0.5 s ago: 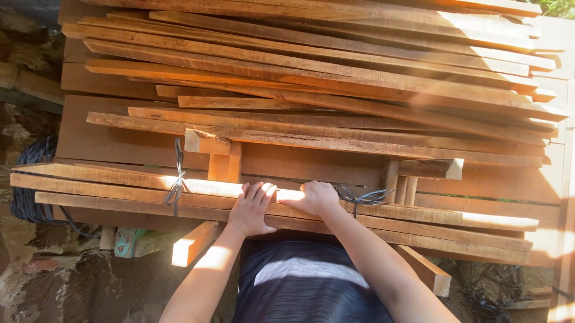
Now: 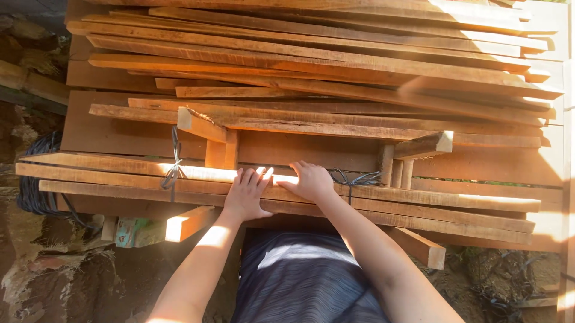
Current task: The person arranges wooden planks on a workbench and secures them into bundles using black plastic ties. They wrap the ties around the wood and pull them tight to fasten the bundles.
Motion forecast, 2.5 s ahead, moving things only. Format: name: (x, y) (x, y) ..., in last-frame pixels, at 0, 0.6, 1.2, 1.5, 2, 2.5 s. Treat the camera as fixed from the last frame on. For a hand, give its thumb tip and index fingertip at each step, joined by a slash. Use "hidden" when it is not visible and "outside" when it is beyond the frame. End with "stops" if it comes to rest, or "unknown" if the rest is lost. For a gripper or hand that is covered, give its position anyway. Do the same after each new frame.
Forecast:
left hand: (271, 217)/(268, 175) (272, 215)/(267, 175) (272, 213)/(268, 173) (271, 214)/(269, 173) (270, 212)/(267, 173) (234, 193)/(252, 210)
right hand: (281, 183)/(293, 167) (279, 197)/(277, 183) (284, 188)/(310, 183) (285, 186)/(310, 182) (285, 186)/(309, 180) (308, 176)/(328, 177)

